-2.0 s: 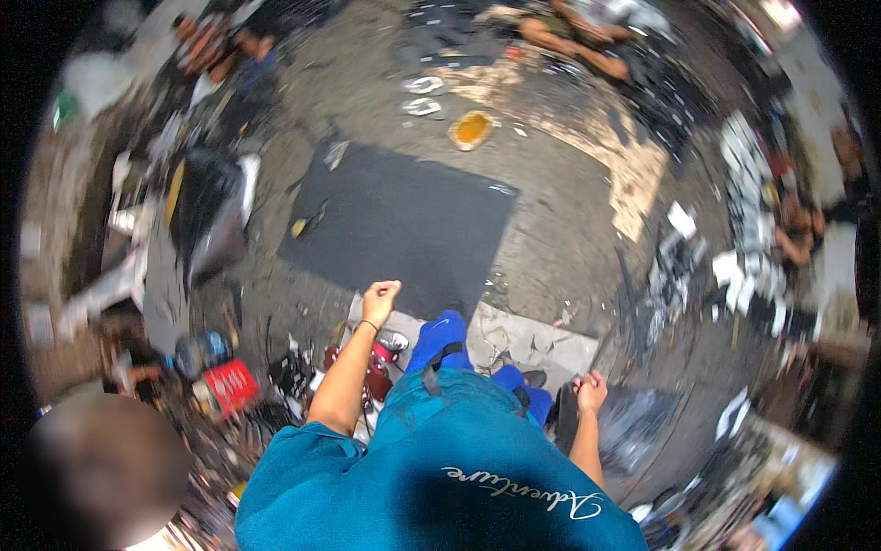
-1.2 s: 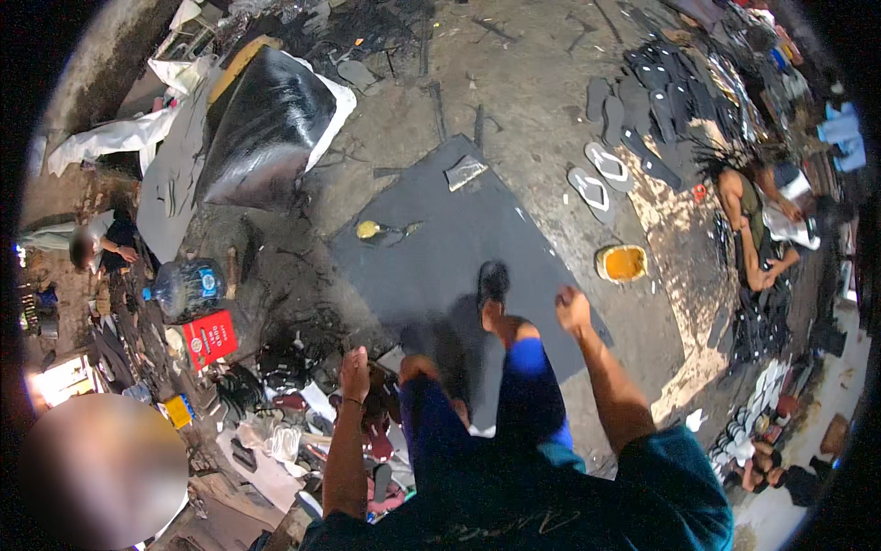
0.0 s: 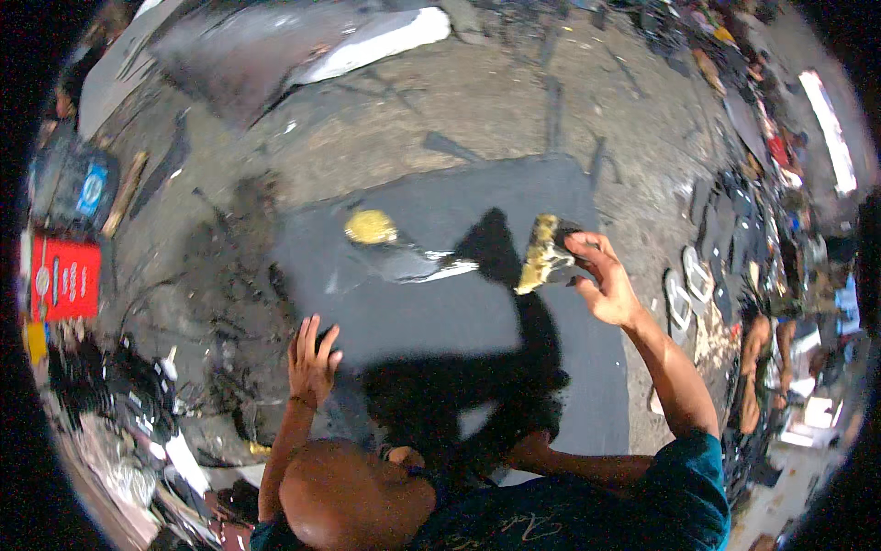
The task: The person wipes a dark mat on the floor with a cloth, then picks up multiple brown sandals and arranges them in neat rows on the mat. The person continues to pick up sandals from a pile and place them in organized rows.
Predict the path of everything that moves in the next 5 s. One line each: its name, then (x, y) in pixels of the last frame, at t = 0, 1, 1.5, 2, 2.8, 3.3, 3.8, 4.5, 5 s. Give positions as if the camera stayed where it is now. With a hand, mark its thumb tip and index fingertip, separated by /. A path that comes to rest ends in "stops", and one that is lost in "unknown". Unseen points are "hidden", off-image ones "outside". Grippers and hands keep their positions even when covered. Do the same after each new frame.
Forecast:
glue-covered scraper: (548, 253) (441, 255) (580, 310) (577, 339) (566, 167) (552, 325) (555, 244) (528, 184) (415, 196)
left hand: (342, 355)/(333, 330) (355, 362)/(333, 324) (300, 289)/(288, 261) (263, 163)/(242, 153) (289, 177)/(267, 163) (283, 170)/(258, 157) (292, 173)/(266, 162) (297, 174)/(281, 159) (273, 183)/(274, 176)
right hand: (583, 275)/(572, 248) (458, 262)/(438, 266) (605, 326)/(595, 304) (578, 335)/(583, 342) (571, 180)/(575, 177) (573, 342)/(561, 321) (549, 241)/(555, 243) (525, 188)/(535, 190) (413, 202)/(426, 197)

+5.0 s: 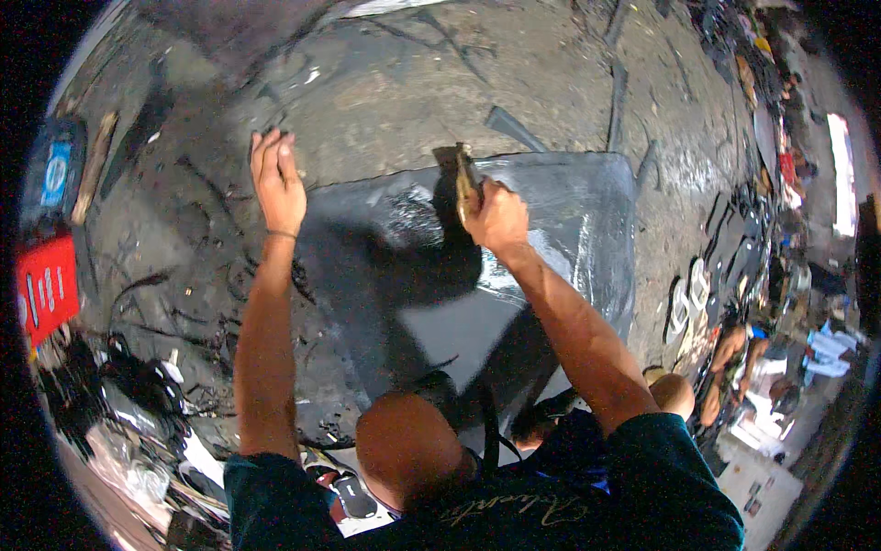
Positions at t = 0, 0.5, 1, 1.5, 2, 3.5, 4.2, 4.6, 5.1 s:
glue-covered scraper: (467, 183) (326, 192) (523, 229) (587, 257) (585, 246) (547, 294) (609, 290) (584, 286) (365, 295)
left hand: (287, 149)/(288, 138) (310, 341)/(295, 330) (300, 346)/(285, 334) (290, 341)/(275, 329) (290, 338)/(273, 330) (369, 403)/(355, 397) (316, 445)/(309, 439) (374, 417)/(352, 412) (388, 422)/(381, 425)
right hand: (465, 191)/(477, 185) (332, 217)/(333, 205) (544, 235)/(520, 243) (600, 275)/(599, 247) (583, 253)/(591, 255) (561, 301)/(537, 305) (610, 292)/(619, 294) (575, 296)/(586, 295) (379, 308)/(386, 298)

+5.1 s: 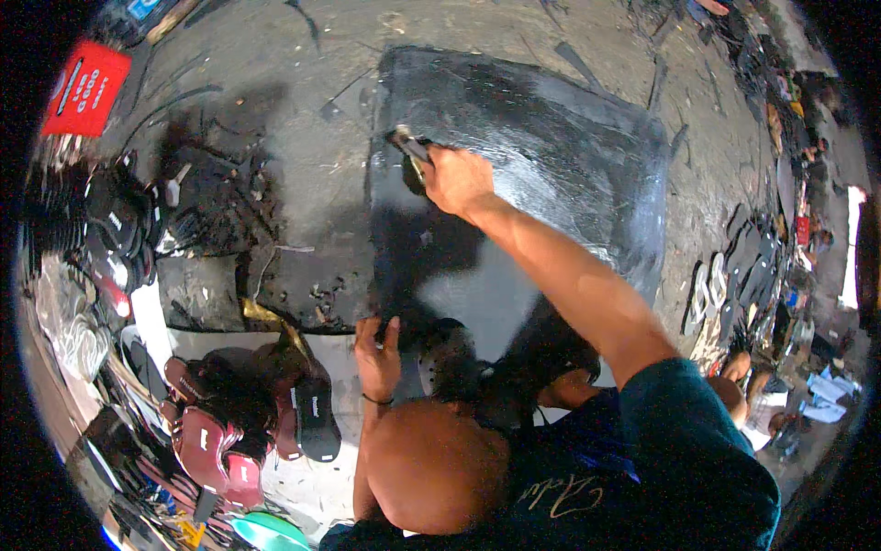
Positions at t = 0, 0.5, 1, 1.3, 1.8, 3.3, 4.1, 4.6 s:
glue-covered scraper: (414, 153) (401, 216) (603, 259) (611, 261) (614, 236) (610, 289) (622, 276) (632, 271)
left hand: (391, 322)/(381, 327) (390, 345)/(382, 332) (358, 355)/(352, 343) (344, 349)/(338, 339) (375, 352)/(362, 342) (345, 346)/(334, 334) (317, 342)/(310, 332) (331, 340)/(327, 333)
right hand: (425, 168)/(433, 164) (422, 223)/(397, 228) (615, 271)/(594, 271) (620, 280)/(605, 263) (607, 239)/(614, 245) (619, 304)/(605, 290) (631, 296)/(623, 273) (629, 288)/(635, 278)

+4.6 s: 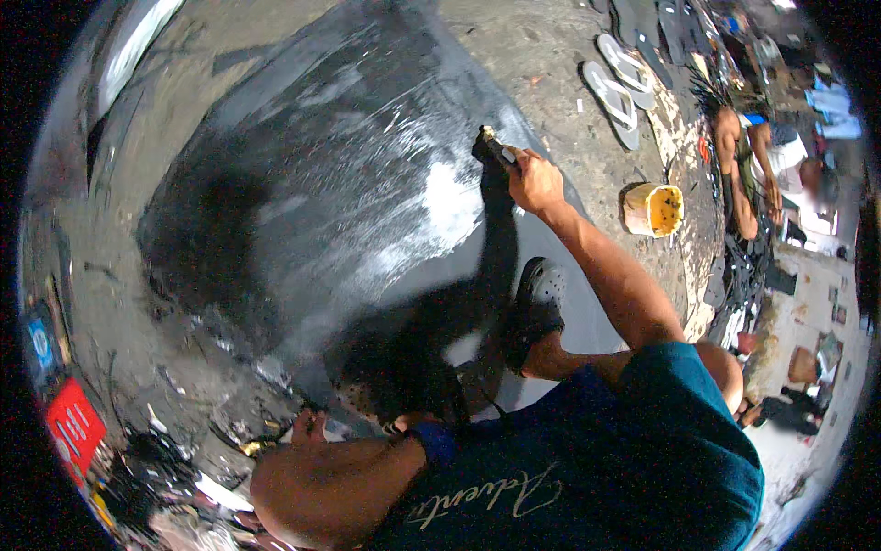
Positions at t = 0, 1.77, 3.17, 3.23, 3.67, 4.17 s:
glue-covered scraper: (498, 150) (589, 376) hidden hidden hidden hidden
tub of yellow glue: (652, 209) (634, 210) hidden hidden hidden hidden
left hand: (315, 414)/(311, 410) (624, 192)/(616, 188) unknown
right hand: (508, 170)/(509, 153) (576, 404)/(571, 403) (746, 49)/(746, 59) (735, 21)/(735, 31) unknown

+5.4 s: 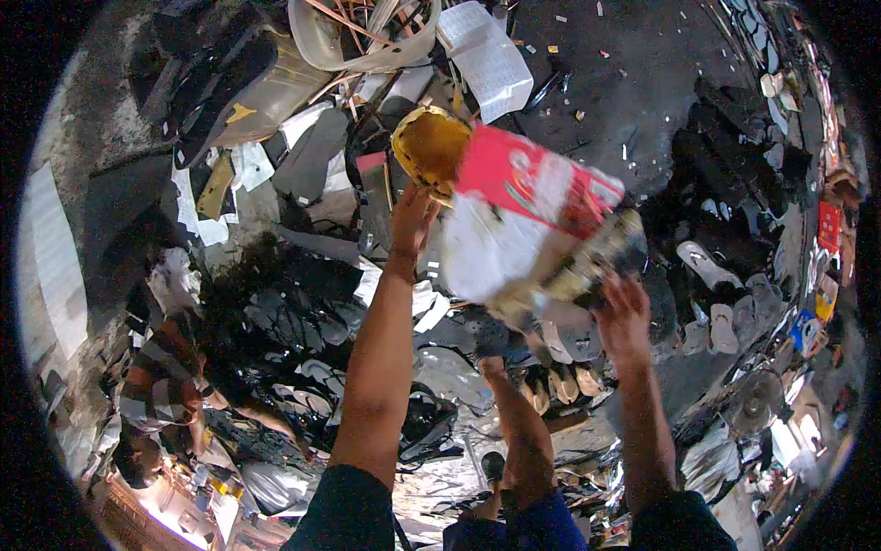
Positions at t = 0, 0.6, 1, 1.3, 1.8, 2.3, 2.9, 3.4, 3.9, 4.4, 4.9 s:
glue-covered scraper: (595, 262) (517, 255) hidden hidden hidden hidden hidden hidden hidden hidden hidden
red and white cardboard piece: (523, 214) (457, 130) stops
glossy dark rubber mat: (683, 373) (683, 373) (683, 373) (683, 373) (668, 384) (695, 387) (669, 387) (660, 379) (658, 385) (668, 383) (672, 362)
wooden shoe last: hidden hidden hidden hidden (633, 434) (653, 420) (656, 452) stops
left hand: (420, 191)/(419, 181) (377, 417)/(378, 402) (422, 449)/(417, 435) (508, 440)/(505, 428) (619, 437)/(630, 430) (659, 431)/(657, 426) (607, 407)/(613, 399) (572, 393)/(581, 371) (564, 382)/(592, 371) (530, 415)/(539, 398) (588, 394)/(600, 388)
right hand: (614, 297)/(619, 277) (577, 373)/(562, 357) (549, 487)/(542, 484) (558, 488)/(553, 486) (626, 431)/(632, 426) (633, 419)/(641, 417) (636, 427)/(636, 428) (629, 410)/(633, 407) (612, 412)/(618, 408) (599, 413)/(607, 407) (627, 386)/(633, 384)

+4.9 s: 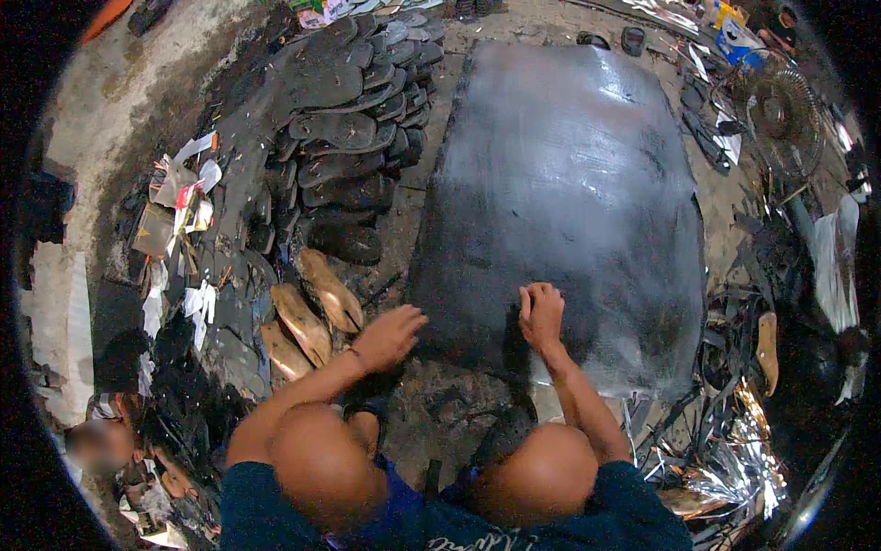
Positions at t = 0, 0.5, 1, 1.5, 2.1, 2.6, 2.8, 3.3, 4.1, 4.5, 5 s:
brown flip-flop sandal: hidden hidden (358, 137) (344, 92) (386, 202) (448, 254) (458, 277) (456, 239) (582, 300) (581, 307) (507, 323)
left hand: (407, 338)/(419, 318) (432, 359)/(453, 348) (354, 128)/(363, 115) (305, 109)/(320, 75) (328, 208)/(377, 223) (394, 293)/(401, 290) (409, 292)/(413, 303) (389, 255)/(402, 220) (416, 411)/(427, 407) (438, 394)/(442, 388) (396, 333)/(393, 334)
right hand: (518, 300)/(524, 290) (523, 326)/(527, 308) (590, 408)/(597, 408) (578, 418)/(586, 407) (461, 175)/(479, 159) (471, 246)/(528, 205) (493, 243)/(544, 226) (530, 246)/(557, 232) (619, 341)/(615, 326) (615, 347)/(609, 336) (558, 337)/(561, 328)

